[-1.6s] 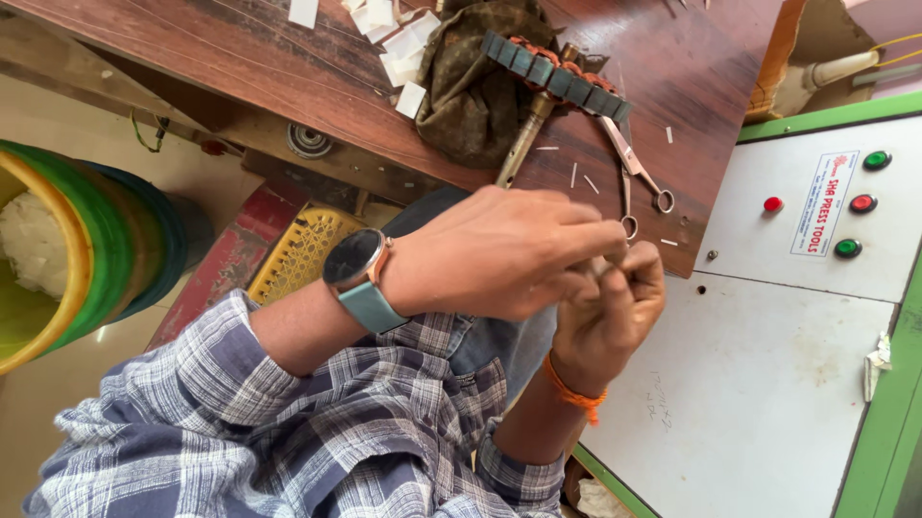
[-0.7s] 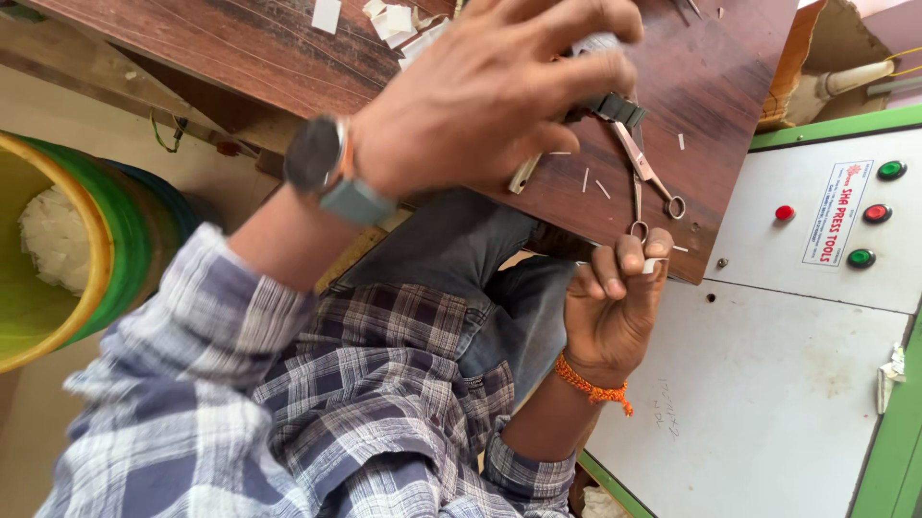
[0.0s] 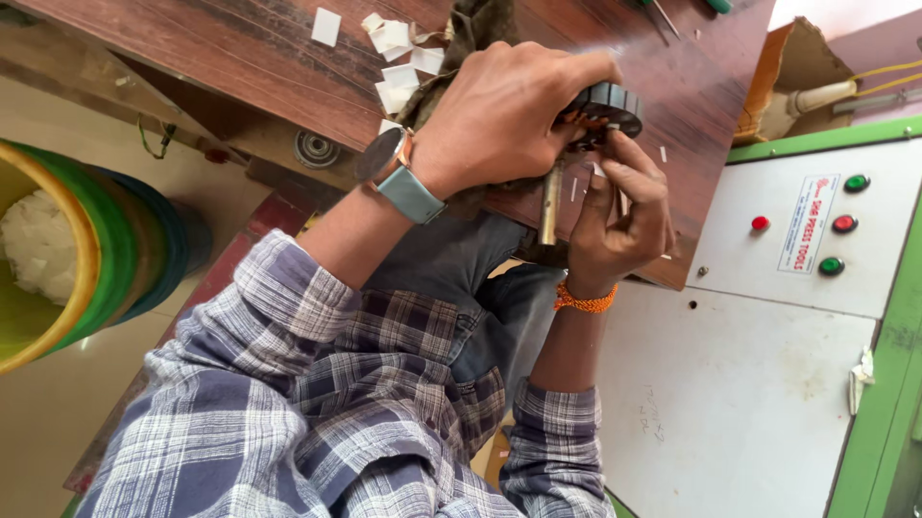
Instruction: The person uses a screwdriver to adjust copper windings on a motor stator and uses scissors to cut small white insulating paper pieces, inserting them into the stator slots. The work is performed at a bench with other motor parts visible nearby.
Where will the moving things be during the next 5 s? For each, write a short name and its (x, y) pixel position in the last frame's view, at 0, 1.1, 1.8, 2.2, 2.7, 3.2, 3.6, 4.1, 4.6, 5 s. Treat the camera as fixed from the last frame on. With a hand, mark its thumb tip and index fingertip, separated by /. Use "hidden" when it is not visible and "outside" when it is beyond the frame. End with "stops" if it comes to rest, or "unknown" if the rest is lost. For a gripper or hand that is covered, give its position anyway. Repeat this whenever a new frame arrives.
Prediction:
motor stator with copper windings and shaft: (594, 115) (592, 97) (580, 98) (600, 101) (598, 114) (601, 122) (601, 104) (576, 141) (570, 118) (568, 110)
small white insulating paper piece: (611, 131) (628, 118) (614, 123) (613, 122) (609, 137) (613, 140) (612, 123) (593, 166) (584, 143) (577, 142)
left hand: (581, 120)/(606, 84) (586, 112)/(598, 75) (593, 121)/(616, 80) (587, 122)/(588, 112) (585, 139)/(594, 118) (580, 144)/(591, 127) (584, 136)/(589, 113) (580, 172)/(589, 136) (579, 163)/(594, 88) (568, 156)/(570, 83)
right hand: (602, 162)/(613, 163) (630, 116)/(646, 121) (621, 120)/(639, 118) (616, 124)/(629, 125) (619, 141)/(627, 136) (622, 146)/(627, 138) (617, 132)/(618, 123) (590, 169)/(645, 108) (586, 153)/(621, 102) (579, 151)/(616, 99)

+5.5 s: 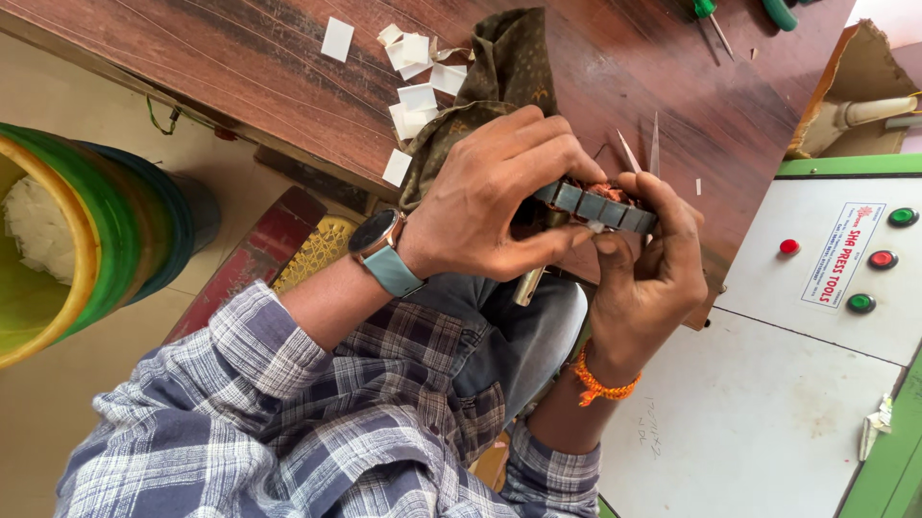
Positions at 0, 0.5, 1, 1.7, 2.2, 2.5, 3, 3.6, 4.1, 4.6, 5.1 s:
motor stator with copper windings and shaft: (591, 207) (579, 226) (574, 247) (575, 230) (631, 183) (611, 176) (611, 176) (654, 198) (775, 206) (822, 255) (656, 148)
dark olive cloth rag: (497, 79) (497, 79) (497, 79) (497, 79) (497, 79) (497, 79) (485, 103) (502, 140) (502, 140) (583, 136) (566, 169)
small white insulating paper piece: hidden hidden hidden hidden hidden hidden hidden (374, 88) (481, 221) (584, 213) (565, 284)
left hand: (582, 233)/(586, 183) (583, 257)/(582, 196) (572, 285)/(580, 227) (572, 256)/(580, 203) (617, 186)/(643, 160) (615, 182)/(651, 115) (401, 205)/(413, 116) (383, 135)/(366, 85) (460, 218)/(453, 216) (590, 229)/(586, 217) (559, 290)/(565, 280)
right hand: (597, 228)/(644, 182) (595, 244)/(630, 219) (590, 250)/(616, 230) (593, 239)/(629, 220) (743, 260)/(720, 249) (720, 267)/(702, 260) (446, 144)/(464, 100) (699, 220)/(737, 199) (766, 218)/(790, 205) (812, 276)/(838, 252) (632, 182)/(694, 124)

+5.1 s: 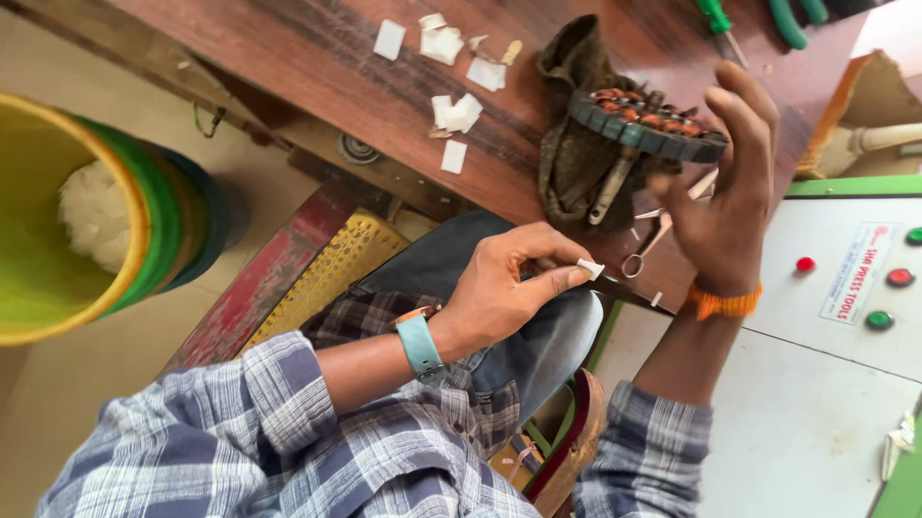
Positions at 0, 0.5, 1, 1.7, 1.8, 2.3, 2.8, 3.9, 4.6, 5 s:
steel scissors: (666, 219) (666, 219) (666, 219) (666, 219) (666, 219) (687, 203) (706, 238) (588, 295) (683, 474) (688, 312)
small white insulating paper piece: (591, 268) (596, 326) (585, 351) (593, 344) (587, 344) (665, 239) (761, 152) (531, 318) hidden hidden
left hand: (585, 273)/(590, 265) (588, 330)/(585, 312) (577, 354)/(569, 336) (584, 356)/(602, 340) (585, 361)/(594, 348) (668, 249)/(672, 233) (762, 170)/(774, 173) (531, 335)/(542, 343) (861, 329)/(867, 336) (730, 265)/(751, 245)
right hand: (657, 169)/(715, 117) (601, 332)/(609, 315) (583, 354)/(589, 347) (628, 368)/(619, 344) (671, 366)/(647, 338) (638, 233)/(663, 209) (700, 279)/(736, 247) (558, 301)/(572, 275) (656, 462)/(649, 450) (671, 324)/(704, 299)

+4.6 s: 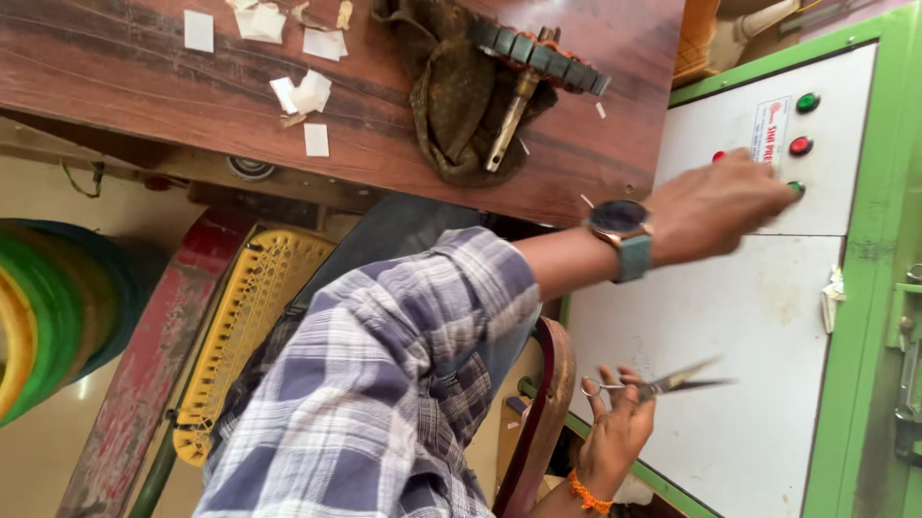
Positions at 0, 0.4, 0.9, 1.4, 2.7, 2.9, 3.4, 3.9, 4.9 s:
steel scissors: (657, 387) (612, 231) (592, 177) (589, 179) (550, 311) (550, 317) (548, 319) (542, 313) (625, 306)
small white insulating paper piece: hidden hidden (591, 241) (580, 226) (564, 276) (562, 278) (555, 275) (548, 269) hidden
left hand: (768, 199)/(775, 204) (630, 171)/(644, 146) (595, 237)/(596, 229) (577, 217)/(580, 220) (573, 261)/(570, 258) (569, 263)/(565, 258) (562, 257)/(557, 257) (556, 248)/(553, 252) (553, 317)/(554, 305)
right hand: (631, 384)/(623, 375) (603, 247)/(628, 215) (607, 241)/(616, 225) (602, 234)/(619, 212) (520, 394)/(505, 354) (525, 400)/(518, 365) (524, 400)/(500, 339) (514, 397)/(497, 343) (557, 317)/(570, 293)

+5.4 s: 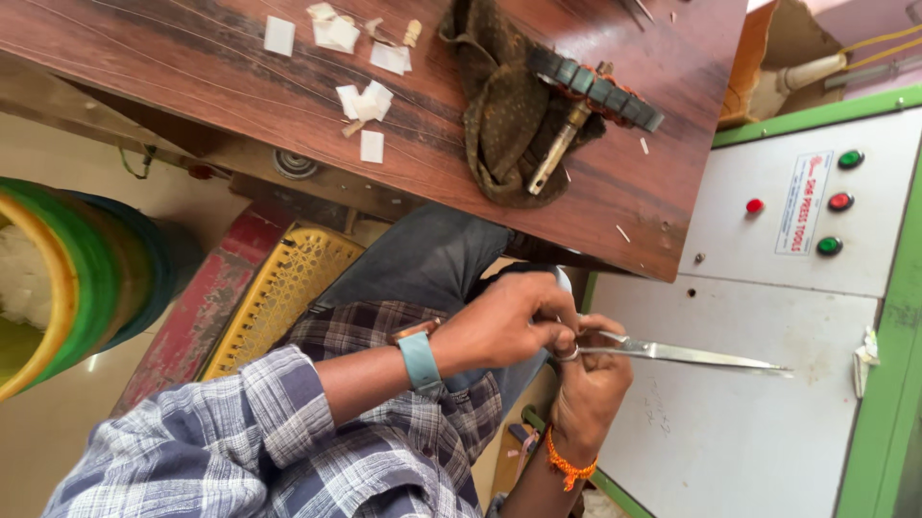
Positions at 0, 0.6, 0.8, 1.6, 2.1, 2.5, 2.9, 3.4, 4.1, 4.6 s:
steel scissors: (641, 348) (634, 285) (563, 313) (563, 309) (571, 305) (592, 303) (550, 320) (552, 330) (533, 327) (612, 337)
small white insulating paper piece: hidden (619, 257) (598, 253) (573, 266) (577, 235) (576, 228) (569, 241) (575, 267) (555, 268) (565, 244)
left hand: (570, 338)/(571, 329) (621, 259)/(630, 240) (604, 246)/(599, 239) (582, 247)/(569, 248) (578, 221)/(578, 217) (575, 217)/(590, 190) (568, 223)/(585, 203) (567, 261)/(562, 246) (556, 259)/(547, 260) (552, 242)/(551, 248)
right hand: (559, 332)/(581, 319) (561, 308)/(567, 282) (534, 397)/(498, 321) (534, 402)/(498, 333) (533, 394)/(511, 345) (551, 390)/(516, 322) (506, 404)/(482, 334) (501, 396)/(489, 343) (491, 405)/(483, 354) (552, 387)/(542, 348)

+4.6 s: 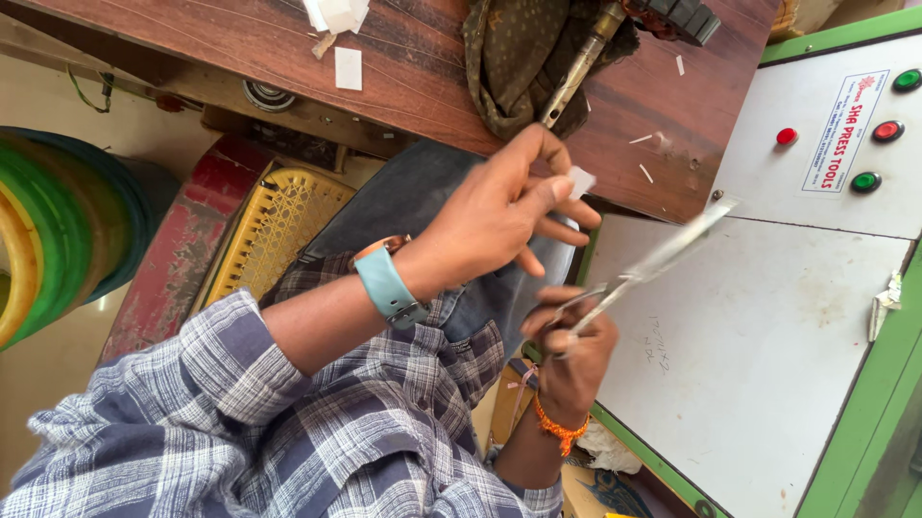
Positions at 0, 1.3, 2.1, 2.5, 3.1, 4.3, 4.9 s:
steel scissors: (624, 282) (564, 279) (661, 284) (622, 261) (582, 290) (717, 279) (559, 277)
small white insulating paper piece: (579, 181) (601, 233) (607, 191) (613, 217) (610, 244) hidden (584, 216)
left hand: (564, 179)/(563, 186) (609, 220)/(593, 215) (602, 186)/(604, 169) (609, 209)/(616, 201) (614, 230)/(608, 224) (609, 255)/(606, 245) (586, 202)/(578, 196)
right hand: (559, 336)/(547, 293) (509, 369)/(500, 319) (611, 338)/(596, 263) (555, 322)/(555, 259) (544, 381)/(534, 337) (620, 278)/(648, 252) (510, 358)/(505, 288)

